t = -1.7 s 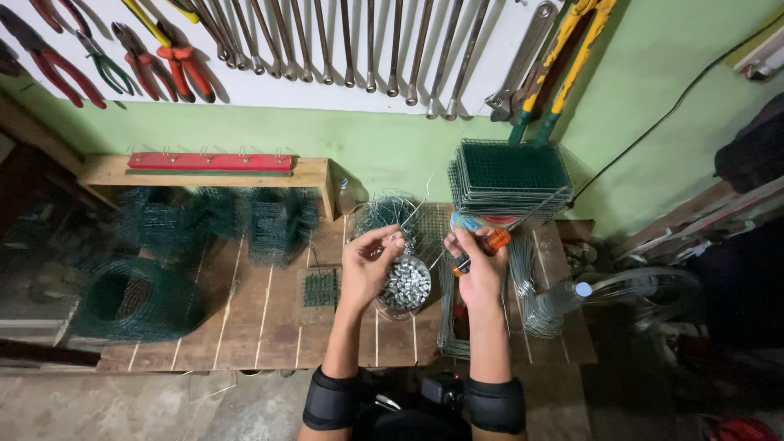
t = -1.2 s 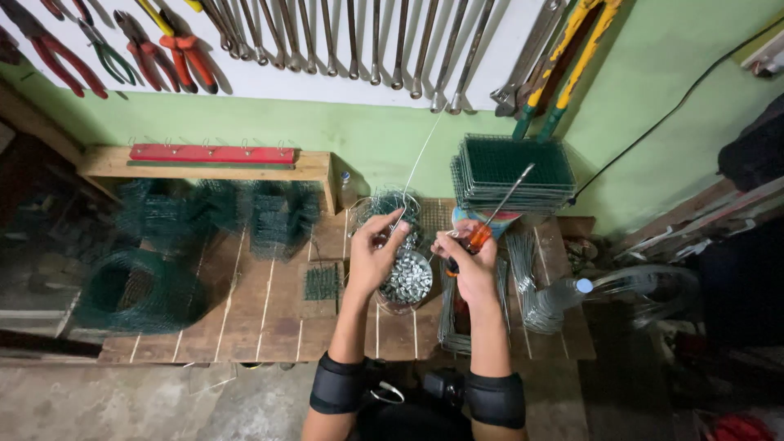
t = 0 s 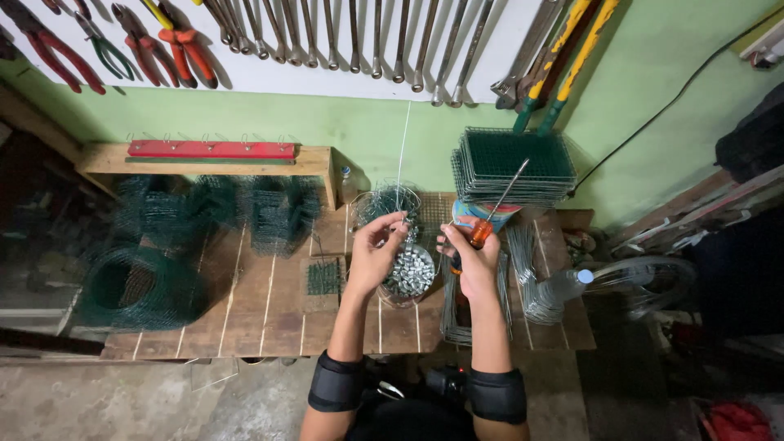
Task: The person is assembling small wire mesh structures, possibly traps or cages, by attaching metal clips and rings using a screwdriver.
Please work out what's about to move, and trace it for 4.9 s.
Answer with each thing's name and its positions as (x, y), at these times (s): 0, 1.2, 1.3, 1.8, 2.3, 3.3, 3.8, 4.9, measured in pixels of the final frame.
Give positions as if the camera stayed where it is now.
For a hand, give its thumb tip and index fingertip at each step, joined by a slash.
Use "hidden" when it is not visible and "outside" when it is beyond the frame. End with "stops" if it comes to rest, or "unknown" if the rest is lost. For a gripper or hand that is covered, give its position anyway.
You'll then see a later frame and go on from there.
orange and black screwdriver: (488, 222) (458, 217) (451, 225) (425, 209) (404, 208) (400, 227) (388, 222) (382, 223)
wire mesh panel with bent wire frame: (408, 245) (398, 242) (395, 239) (383, 238) (355, 242) (352, 250) (349, 250) (344, 249)
left hand: (405, 228)/(406, 214) (382, 227)/(380, 206) (378, 227)/(375, 202) (370, 225)/(369, 201) (343, 216)/(344, 202) (347, 218)/(348, 196) (344, 217)/(346, 197) (339, 212)/(342, 201)
right hand: (450, 229)/(459, 220) (453, 225)/(445, 232) (457, 228)/(444, 225) (417, 233)/(424, 207) (402, 228)/(405, 204) (406, 241)/(395, 221) (400, 235)/(387, 212) (392, 242)/(379, 217)

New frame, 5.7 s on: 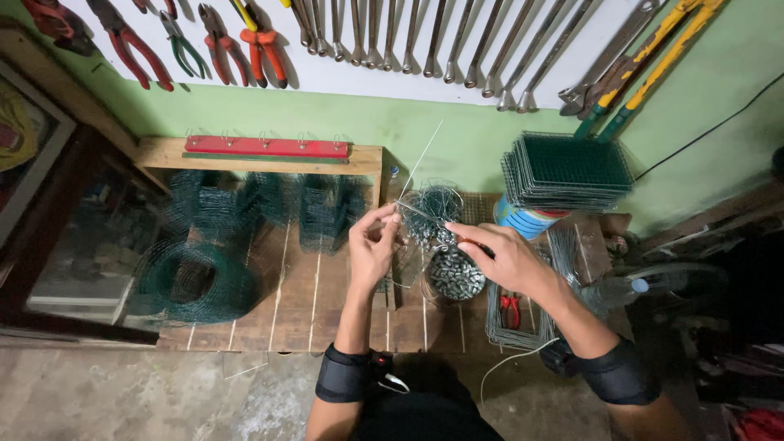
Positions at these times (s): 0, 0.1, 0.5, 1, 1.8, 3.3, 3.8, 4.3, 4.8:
orange and black screwdriver: (451, 230) (452, 231) (452, 238) (457, 246) (458, 245) (452, 239) (454, 234) (483, 234) (463, 187)
left hand: (398, 217)/(399, 207) (399, 218)/(400, 207) (398, 223)/(400, 213) (398, 223)/(401, 215) (396, 219)/(399, 207) (395, 221)/(398, 215) (397, 218)/(401, 213) (396, 214)/(402, 207) (421, 232)/(428, 227)
right hand: (461, 246)/(448, 220) (463, 247)/(449, 222) (465, 251)/(449, 228) (473, 243)/(449, 237) (473, 246)/(453, 231) (456, 267)/(446, 232) (475, 258)/(462, 217) (487, 249)/(489, 232) (446, 212)/(451, 205)

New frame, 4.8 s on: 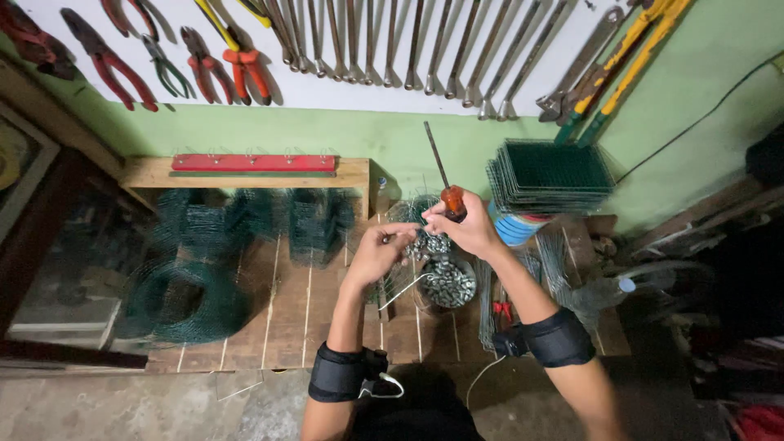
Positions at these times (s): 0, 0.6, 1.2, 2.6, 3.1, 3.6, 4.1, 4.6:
orange and black screwdriver: (448, 189) (455, 177) (443, 193) (442, 243) (443, 233) (442, 237) (441, 235) (429, 235)
wire mesh panel with bent wire frame: (394, 269) (367, 237) (361, 257) (353, 253) (357, 257) (354, 261) stops
left hand: (410, 235)/(417, 230) (394, 240)/(380, 214) (404, 221)/(402, 212) (391, 213)/(392, 210) (391, 213)/(391, 198) (389, 215)/(388, 199) stops
right hand: (433, 214)/(437, 207) (427, 203)/(437, 197) (425, 215)/(433, 210) (446, 255)/(441, 233) (452, 245)/(440, 224) (453, 240)/(437, 228) (448, 251)/(434, 229) (437, 256)/(427, 235)

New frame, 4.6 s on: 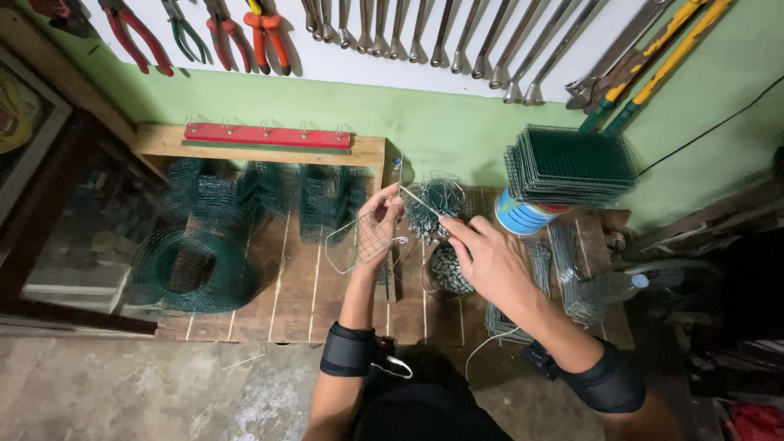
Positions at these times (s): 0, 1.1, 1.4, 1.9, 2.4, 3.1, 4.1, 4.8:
orange and black screwdriver: (446, 219) (446, 220) (443, 226) (437, 234) (441, 241) (472, 191) (480, 195) (469, 203)
wire mesh panel with bent wire frame: (361, 240) (361, 245) (363, 248) (365, 247) (365, 243) (382, 237) (385, 247) (386, 252)
left hand: (400, 200)/(400, 186) (402, 204)/(403, 192) (401, 201)/(401, 192) (398, 199)/(398, 189) (401, 198)/(401, 190) (435, 214)/(437, 205) (427, 212)/(424, 205) (425, 211)/(424, 208)
right hand: (453, 241)/(444, 218) (450, 238)/(445, 216) (447, 242)/(441, 218) (450, 237)/(430, 220) (457, 241)/(440, 234) (438, 203)/(460, 203) (447, 210)/(466, 203) (443, 216)/(457, 213)

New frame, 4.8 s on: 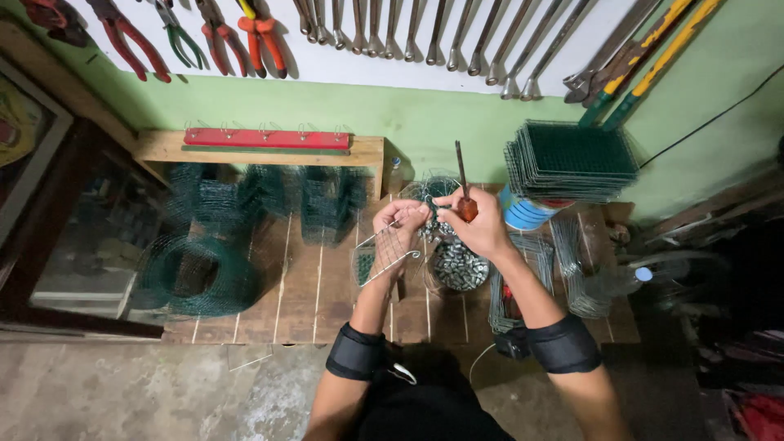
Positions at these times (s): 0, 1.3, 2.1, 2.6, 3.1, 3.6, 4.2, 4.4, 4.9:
orange and black screwdriver: (467, 200) (495, 204) (488, 249) (496, 254) (495, 253) (493, 254) stops
wire mesh panel with bent wire frame: (385, 251) (430, 216) (441, 222) (442, 227) (442, 228) (443, 227) (443, 229) (444, 230) (449, 253)
left hand: (422, 209)/(422, 207) (421, 205)/(418, 193) (444, 203)/(445, 191) (452, 207)/(453, 197) (451, 207)/(455, 200) (448, 205)/(453, 199) (450, 205)/(455, 198) (448, 205)/(454, 197) (445, 210)/(449, 206)
right hand: (441, 214)/(455, 210) (474, 207)/(485, 211) (491, 259)/(478, 244) (503, 252)/(482, 245) (504, 252)/(480, 244) (500, 253)/(476, 243) (502, 251)/(477, 241) (498, 251)/(475, 240) (490, 264)/(477, 243)

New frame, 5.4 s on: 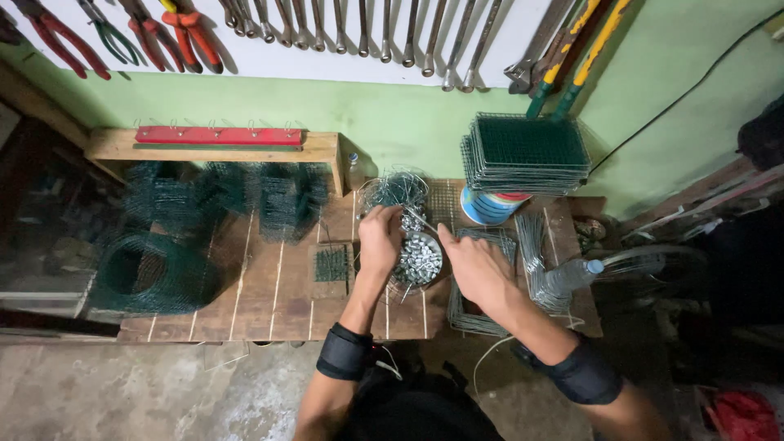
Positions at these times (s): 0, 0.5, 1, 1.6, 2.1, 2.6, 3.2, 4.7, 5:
orange and black screwdriver: (446, 241) (459, 221) (461, 205) (469, 205) (470, 212) (465, 222) (463, 221) (447, 210) (458, 208)
wire mesh panel with bent wire frame: (399, 255) (398, 258) (399, 260) (401, 276) (396, 273) (387, 277) (386, 276) (371, 239) (368, 238)
left hand: (394, 217)/(400, 207) (402, 218)/(403, 210) (425, 220)/(428, 218) (437, 238)/(435, 231) (435, 244)/(435, 236) (424, 245)/(430, 239) (421, 240)/(427, 230) (418, 221)/(424, 213) (418, 218)/(424, 210)
right hand: (463, 254)/(445, 222) (482, 236)/(455, 213) (444, 220)/(444, 209) (445, 216)/(448, 212) (447, 222)/(449, 210) (443, 237)/(445, 225) (441, 236)/(449, 229) (432, 223)/(430, 192) (437, 222)/(431, 206)

